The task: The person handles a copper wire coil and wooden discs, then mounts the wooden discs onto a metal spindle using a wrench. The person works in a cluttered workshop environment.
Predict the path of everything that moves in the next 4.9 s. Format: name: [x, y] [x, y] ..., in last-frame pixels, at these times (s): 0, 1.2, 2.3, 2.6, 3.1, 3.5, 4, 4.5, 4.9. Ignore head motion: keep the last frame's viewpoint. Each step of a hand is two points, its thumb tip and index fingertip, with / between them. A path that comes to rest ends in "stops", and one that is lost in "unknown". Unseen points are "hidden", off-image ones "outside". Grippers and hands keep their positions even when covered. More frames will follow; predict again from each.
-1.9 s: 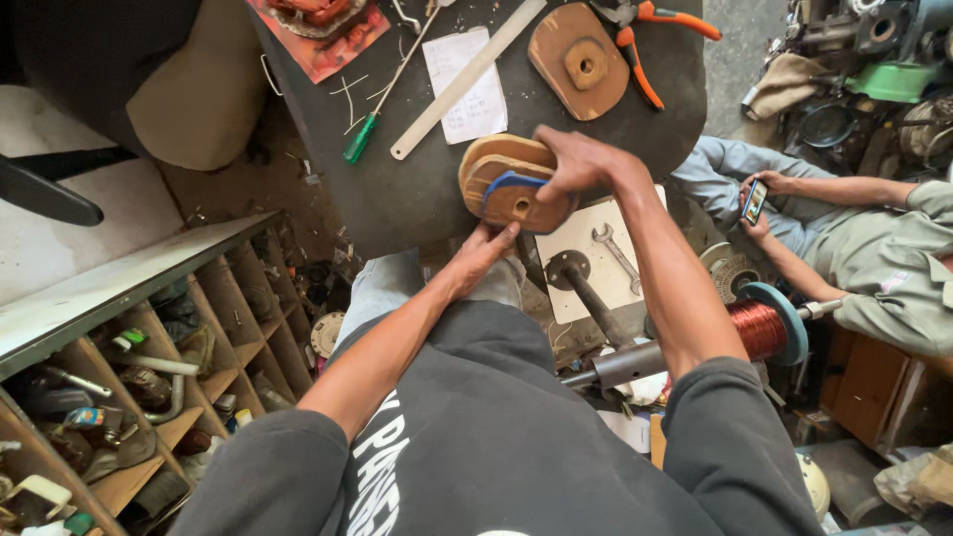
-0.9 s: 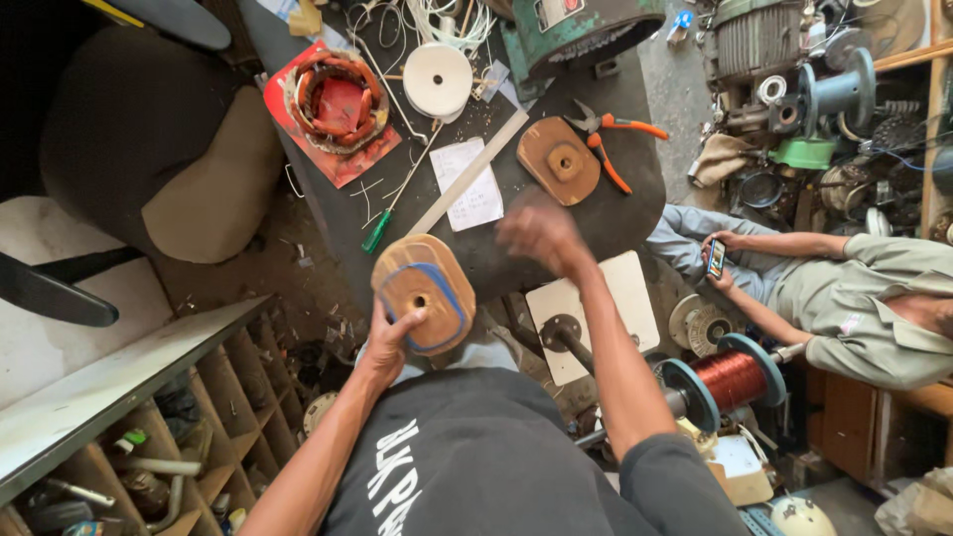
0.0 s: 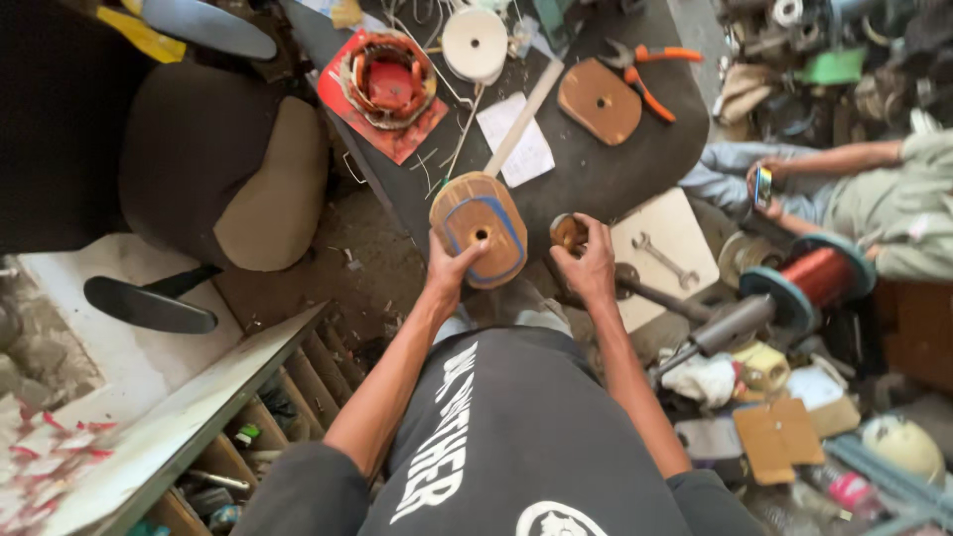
stack of wooden discs with a blue-edged layer: [478, 229] [518, 282] [515, 288] [520, 285] [521, 310] [523, 327] [549, 331] [643, 353] [767, 369]
small wooden disc: [567, 232] [549, 355] [550, 400] [540, 362] [539, 395] [543, 418] [612, 439] [824, 498] outside
left hand: [483, 245]/[453, 218] [519, 298]/[495, 259] [514, 313]/[497, 267] [515, 311]/[499, 264] [511, 332]/[503, 285] [497, 327]/[508, 298] [527, 338]/[525, 302] [634, 389]/[600, 322] [755, 420]/[735, 337]
right hand: [555, 247]/[575, 215] [555, 293]/[561, 255] [528, 346]/[534, 290] [559, 317]/[581, 258] [541, 352]/[568, 298] [536, 371]/[569, 321] [569, 371]/[598, 316] [667, 400]/[691, 325] [784, 423]/[823, 346]

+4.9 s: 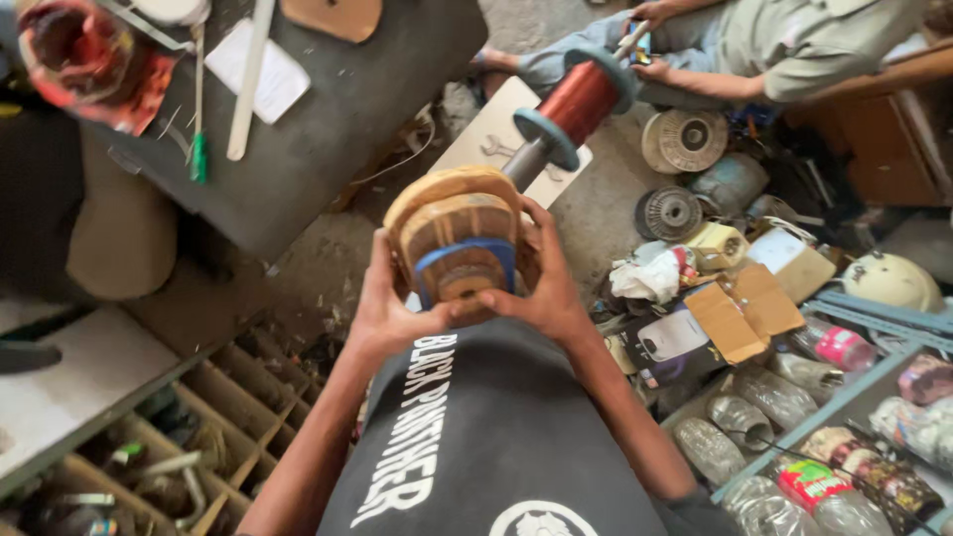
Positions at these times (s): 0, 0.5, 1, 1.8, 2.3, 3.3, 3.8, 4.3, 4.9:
stack of wooden discs with a blue-edged layer: [456, 243] [564, 200] [578, 254] [600, 254] [674, 189] [667, 176] [678, 172] [686, 163] [686, 159]
small wooden disc: [468, 295] [547, 240] [599, 299] [638, 296] [728, 216] [724, 202] [728, 195] [737, 182] [740, 182]
metal hex nut: hidden outside outside outside [623, 1] outside outside [599, 2] outside
left hand: [461, 305]/[421, 222] [544, 251]/[508, 203] [610, 310]/[557, 288] [649, 299]/[588, 284] [750, 217]/[667, 226] [751, 201]/[672, 207] [754, 194]/[661, 212] [761, 180]/[666, 205] [764, 178]/[681, 190]
right hand: [481, 296]/[519, 194] [636, 174]/[642, 108] outside outside outside/[617, 5] outside outside [629, 36]/outside [685, 69]/[637, 63]

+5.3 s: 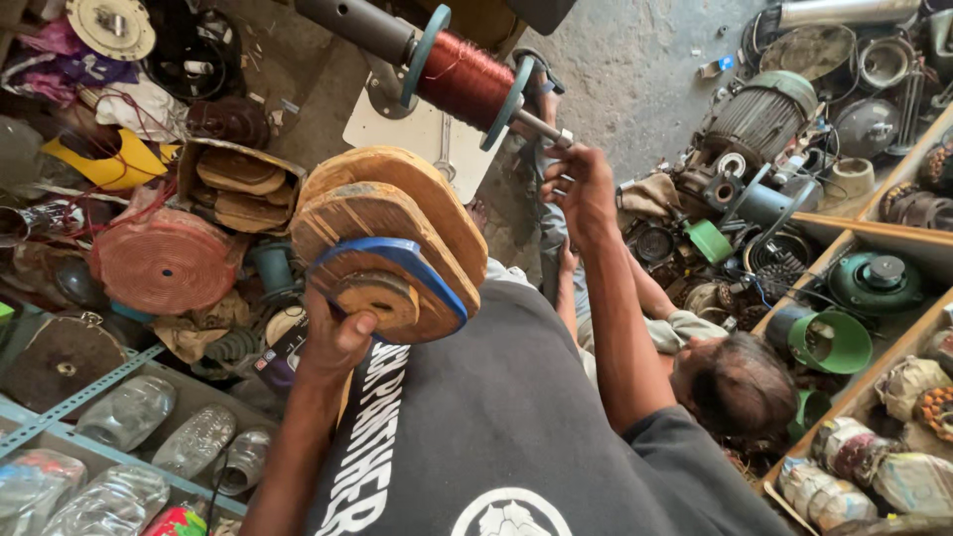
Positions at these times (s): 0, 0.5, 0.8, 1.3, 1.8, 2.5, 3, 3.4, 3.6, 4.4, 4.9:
stack of wooden discs with a blue-edged layer: [389, 244] [394, 245] [386, 246] [384, 246] [379, 245] [358, 256] [315, 282] [299, 319] [298, 318] [339, 282] [329, 287]
small wooden disc: [375, 301] [381, 298] [372, 299] [371, 299] [366, 300] [342, 313] [303, 344] [291, 380] [290, 378] [332, 343] [324, 341]
spool of copper wire: [466, 80] [466, 80] [466, 80] [466, 80] [466, 80] [466, 80] [466, 80] [466, 80] [466, 80] [507, 173] [604, 248]
metal hex nut: [566, 138] [571, 137] [570, 143] [567, 152] [569, 157] hidden hidden hidden hidden [472, 171] [472, 171]
left hand: [370, 316]/[362, 246] [372, 313]/[354, 247] [364, 315]/[353, 244] [363, 315]/[350, 241] [357, 315]/[347, 242] [335, 334]/[320, 266] [299, 360]/[303, 312] [286, 395]/[275, 352] [290, 389]/[265, 340] [328, 358]/[306, 282] [324, 363]/[294, 291]
right hand: [585, 145]/[553, 156] [583, 141]/[576, 141] [583, 147]/[577, 141] [572, 163]/[580, 136] [578, 153]/[572, 142] [579, 156]/[585, 129] [507, 156]/[513, 142] [496, 150]/[492, 136] [501, 149]/[494, 132] [552, 185]/[598, 90] [629, 252]/[681, 192]

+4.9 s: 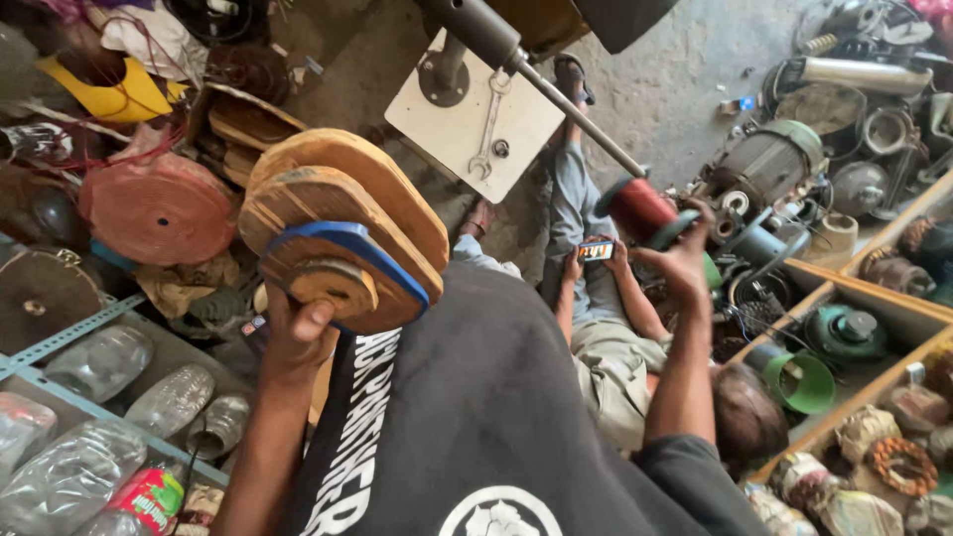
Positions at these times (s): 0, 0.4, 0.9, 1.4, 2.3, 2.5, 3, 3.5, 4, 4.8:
stack of wooden discs with a blue-edged layer: [344, 231] [362, 240] [471, 208] [602, 230] [624, 184] [629, 178] [593, 165] [495, 126] [494, 118] [489, 116]
small wooden disc: [331, 287] [352, 295] [475, 257] hidden hidden hidden hidden hidden hidden hidden
spool of copper wire: [646, 213] [587, 127] [541, 120] stops
left hand: [331, 308]/[303, 232] [354, 307]/[326, 237] [460, 272]/[412, 163] [578, 286]/[567, 194] [606, 240]/[586, 184] [611, 237]/[586, 182] [596, 214]/[558, 170] [514, 176]/[458, 140] [511, 176]/[447, 128] [446, 122]/[479, 78]
right hand: [634, 252]/[691, 199] [572, 170]/[617, 106] [637, 170]/[653, 149] [614, 285]/[647, 181] [644, 217]/[637, 122] [651, 209]/[639, 111] [633, 185]/[584, 84] [537, 145]/[482, 35] [512, 183]/[531, 114] [506, 164]/[520, 121]

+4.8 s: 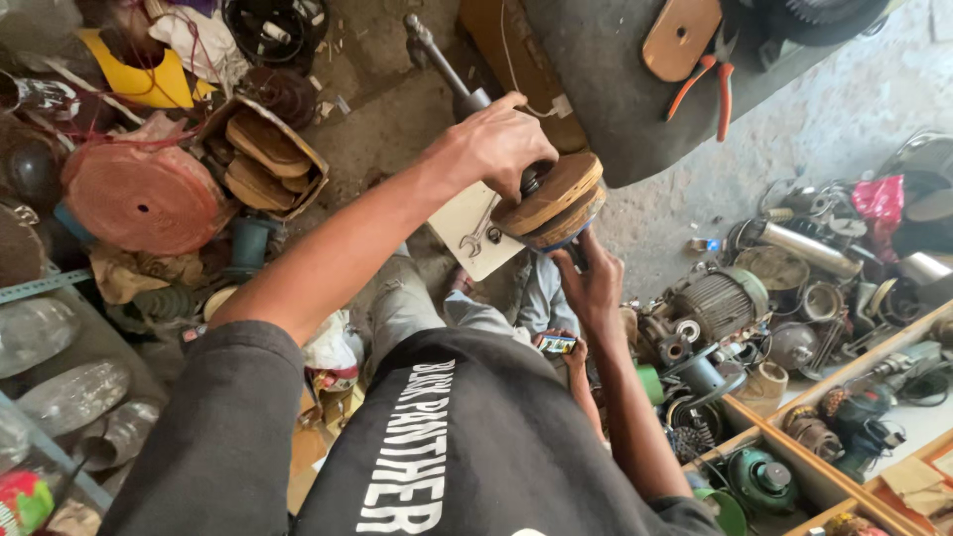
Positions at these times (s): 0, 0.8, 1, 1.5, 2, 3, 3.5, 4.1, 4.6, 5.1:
stack of wooden discs with a blue-edged layer: [549, 203] [555, 198] [551, 194] [549, 187] [551, 198] [542, 194] [540, 193] [529, 189] [535, 188] [522, 181]
small wooden disc: hidden hidden hidden hidden [577, 216] [567, 214] hidden hidden hidden [546, 206]
metal hex nut: [493, 234] hidden hidden hidden hidden hidden hidden hidden hidden [629, 295]
left hand: [509, 199]/[546, 168] [496, 231]/[495, 224] [552, 261]/[557, 263] [564, 231]/[569, 237] [574, 236]/[565, 232] [568, 231]/[561, 221] [562, 230]/[561, 228] [546, 232]/[550, 231] [550, 232]/[551, 245] [547, 223]/[558, 229]
right hand: [555, 247]/[576, 214] [556, 245]/[587, 207] [559, 246]/[588, 202] [597, 251]/[604, 221] [500, 240]/[507, 230] [503, 233]/[504, 219] [532, 247]/[533, 235] [591, 276]/[608, 254] [562, 245]/[578, 225] [600, 282]/[609, 266]

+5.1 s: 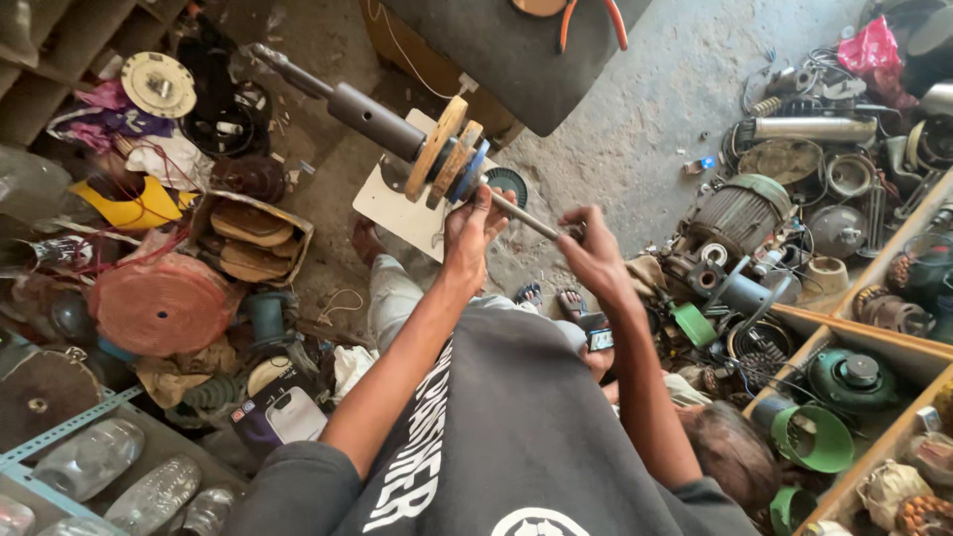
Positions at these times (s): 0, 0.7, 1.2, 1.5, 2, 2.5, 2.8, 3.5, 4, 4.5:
metal hex nut: [575, 232] [562, 240] [555, 239] [554, 240] [547, 237] [547, 238] [545, 235] [540, 235] [537, 230] [532, 226]
right hand: [560, 239]/[565, 221] [547, 245]/[558, 230] [566, 227]/[544, 250] [543, 248]/[552, 229] [563, 225]/[542, 250] [575, 277]/[562, 242] [575, 269]/[556, 239] [565, 264]/[537, 242] [557, 250]/[543, 239] [568, 217]/[536, 233]

